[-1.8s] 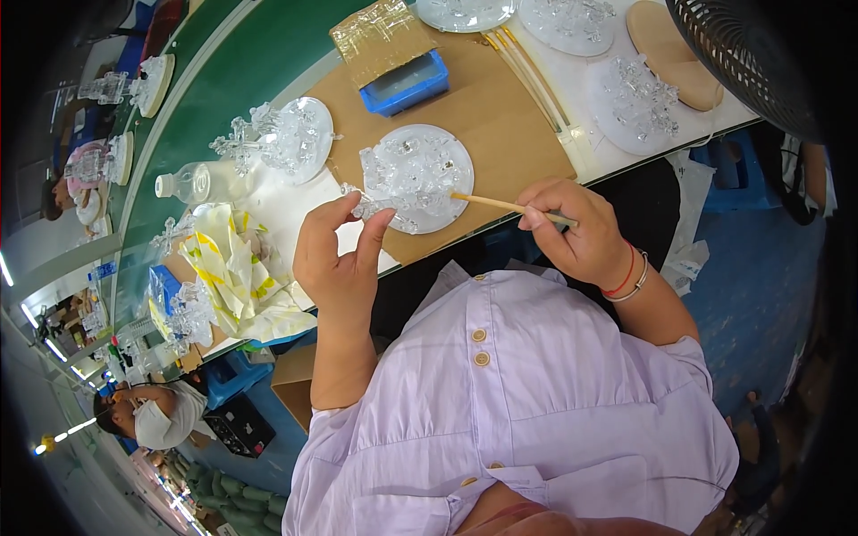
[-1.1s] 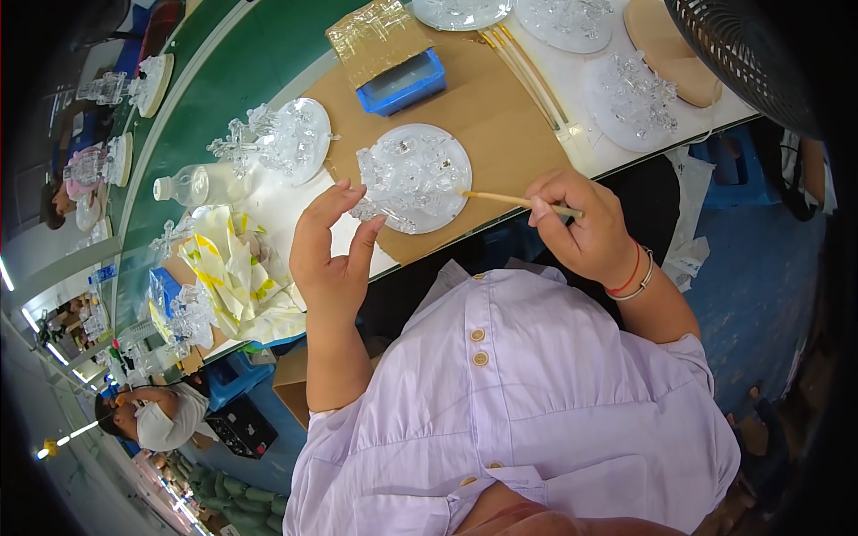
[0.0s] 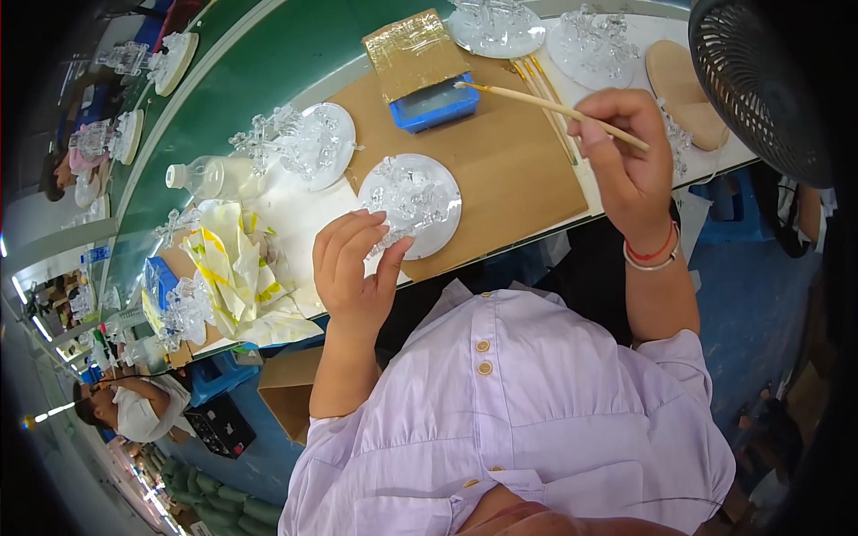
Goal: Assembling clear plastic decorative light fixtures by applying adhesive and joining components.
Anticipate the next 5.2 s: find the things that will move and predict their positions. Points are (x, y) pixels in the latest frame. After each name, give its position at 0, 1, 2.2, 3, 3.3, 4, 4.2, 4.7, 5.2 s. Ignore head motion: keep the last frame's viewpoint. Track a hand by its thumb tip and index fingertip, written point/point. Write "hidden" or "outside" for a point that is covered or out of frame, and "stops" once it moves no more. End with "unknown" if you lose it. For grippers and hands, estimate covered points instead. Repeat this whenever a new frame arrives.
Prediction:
wooden-handled glue brush: (552, 109) (518, 188) (495, 207) (492, 235) (507, 215) (487, 233) (508, 223) (520, 91) (485, 88)
left hand: (408, 236)/(384, 228) (393, 250)/(384, 235) (398, 249)/(387, 235) (410, 243)/(401, 233) (420, 244)/(404, 229) (403, 267)/(382, 223) (396, 270)/(384, 226) (424, 247)/(401, 213) (416, 252)/(384, 211)
right hand: (588, 125)/(586, 109) (541, 191)/(540, 185) (512, 209)/(510, 207) (511, 242)/(511, 241) (526, 222)/(525, 221) (503, 240)/(502, 239) (528, 226)/(528, 228) (551, 98)/(548, 89) (489, 88)/(499, 81)

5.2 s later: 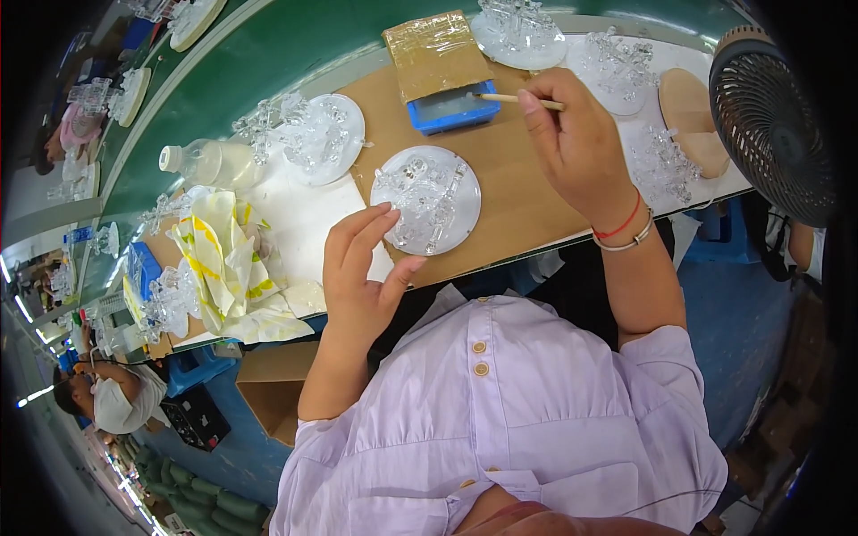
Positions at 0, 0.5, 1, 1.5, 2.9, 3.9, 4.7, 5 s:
wooden-handled glue brush: (516, 99) (545, 192) (524, 205) (521, 220) (517, 197) (520, 185) (521, 209) (521, 226)
left hand: (423, 258)/(394, 213) (398, 238)/(395, 221) stops
right hand: (521, 100)/(531, 94) (568, 190)/(569, 186) (539, 202)/(540, 196) (537, 214)/(536, 210) (533, 194)/(533, 194) (535, 179)/(535, 176) (539, 202)/(537, 203) (540, 221)/(540, 222)

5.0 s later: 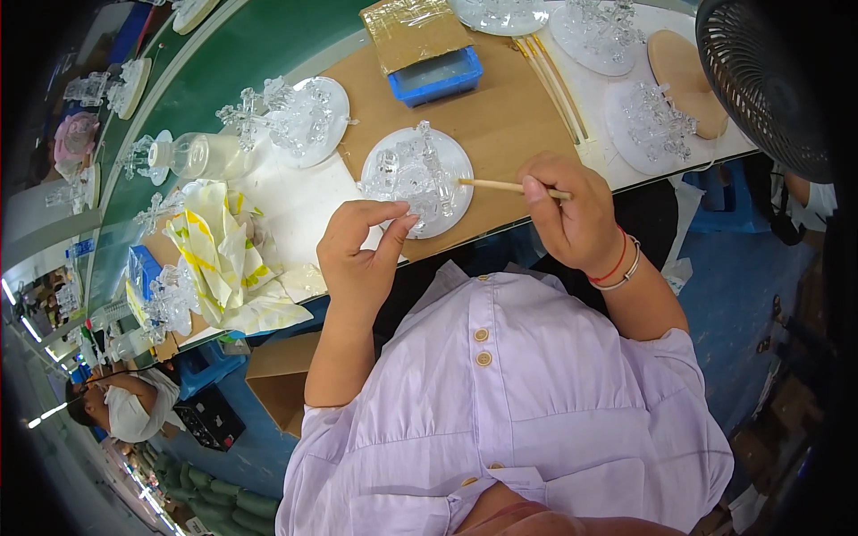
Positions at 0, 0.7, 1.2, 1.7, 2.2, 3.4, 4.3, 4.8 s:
wooden-handled glue brush: (512, 186) (521, 183) (524, 187) (531, 192) (512, 233) (517, 155) (646, 115) (601, 101)
clear plastic ornament on round white base: (416, 181) (422, 184) (427, 184) (431, 187) (430, 185) (429, 191) (247, 62) (227, 31)
left hand: (410, 218)/(401, 207) (423, 222)/(417, 212) (438, 216)/(432, 211) (445, 217)/(440, 212) (441, 216)/(438, 210) (437, 225)/(434, 217) (161, 82)/(155, 80) (208, 19)/(198, 25)
right hand: (531, 180)/(531, 181) (537, 176)/(538, 176) (539, 181)/(541, 183) (547, 183)/(544, 185) (523, 225)/(527, 224) (526, 146)/(528, 142) (724, 183)/(701, 151) (688, 184)/(676, 141)

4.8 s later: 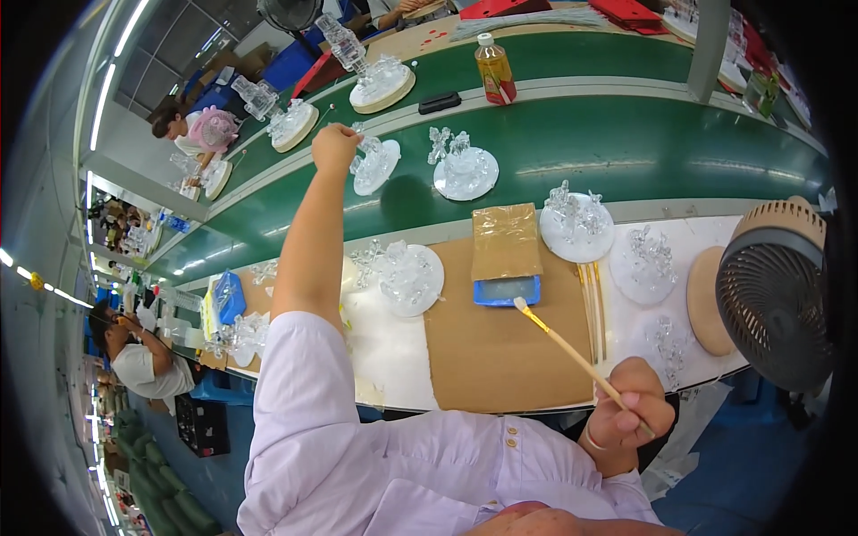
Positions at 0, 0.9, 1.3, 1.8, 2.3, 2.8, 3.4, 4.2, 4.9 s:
wooden-handled glue brush: (585, 363) (599, 339) (565, 322) (538, 293) (548, 287) (555, 284) (577, 289) (518, 404) (497, 393)
clear plastic ornament on round white base: (374, 165) (436, 192) stops
clear plastic ornament on round white base: (464, 172) (466, 110) (455, 354) (469, 345) stops
left hand: (362, 138)/(352, 137) (419, 79)/(399, 86) (433, 328)/(426, 316) (441, 340)/(428, 318) (433, 350)/(424, 332) (433, 344)/(427, 332) (441, 338)/(433, 326) (436, 336)/(429, 324) (432, 337)/(425, 325)
right hand: (617, 426)/(631, 392) (627, 393)/(641, 372) (585, 333)/(592, 328) (544, 294)/(549, 290) (560, 278)/(569, 280) (565, 271)/(575, 277) (615, 280)/(614, 287) (530, 426)/(548, 430) (505, 422)/(516, 424)

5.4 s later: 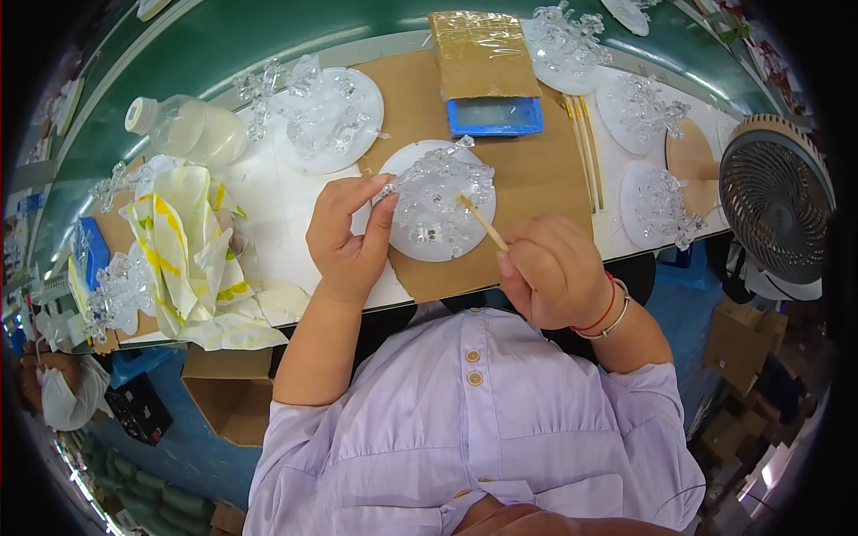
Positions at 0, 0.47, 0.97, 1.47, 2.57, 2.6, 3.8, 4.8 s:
wooden-handled glue brush: (489, 229) (488, 232) (470, 229) (459, 241) (448, 213) (447, 209) (476, 187) (511, 206)
right hand: (502, 256)/(514, 258) (500, 234)/(502, 229) (486, 236)/(492, 227) (488, 262)/(485, 258) (448, 221)/(455, 211) (448, 214)/(457, 203) (474, 168)/(499, 174) (514, 197)/(536, 207)

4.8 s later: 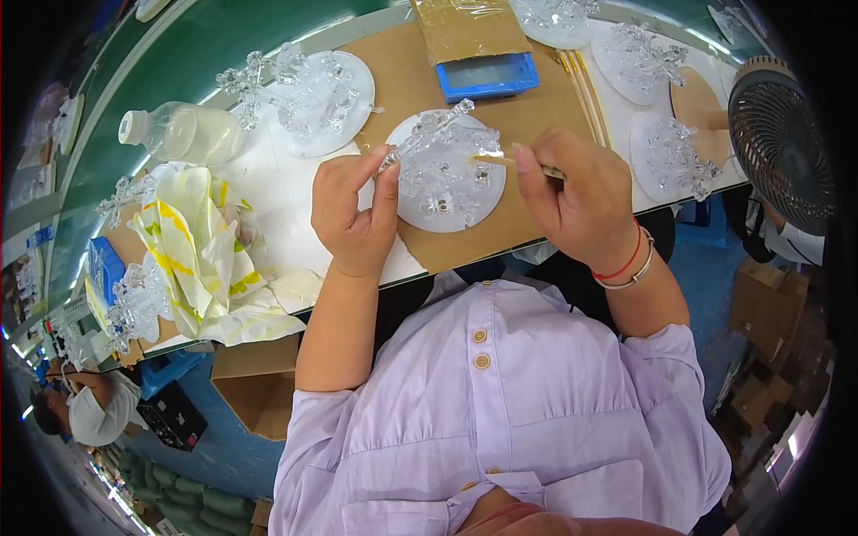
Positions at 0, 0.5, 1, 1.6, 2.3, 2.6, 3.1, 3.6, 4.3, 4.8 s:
wooden-handled glue brush: (512, 162) (500, 158) (514, 148) (552, 154) (552, 211) (562, 170) (556, 236) (562, 220) (563, 205) (560, 215)
right hand: (514, 153)/(538, 160) (500, 150)/(526, 157) (518, 143)/(535, 143) (563, 155)/(576, 156) (562, 227)/(578, 230) (574, 172)/(587, 173) (576, 256)/(592, 260) (575, 226)/(587, 231) (571, 218)/(583, 219) (573, 228)/(582, 228)

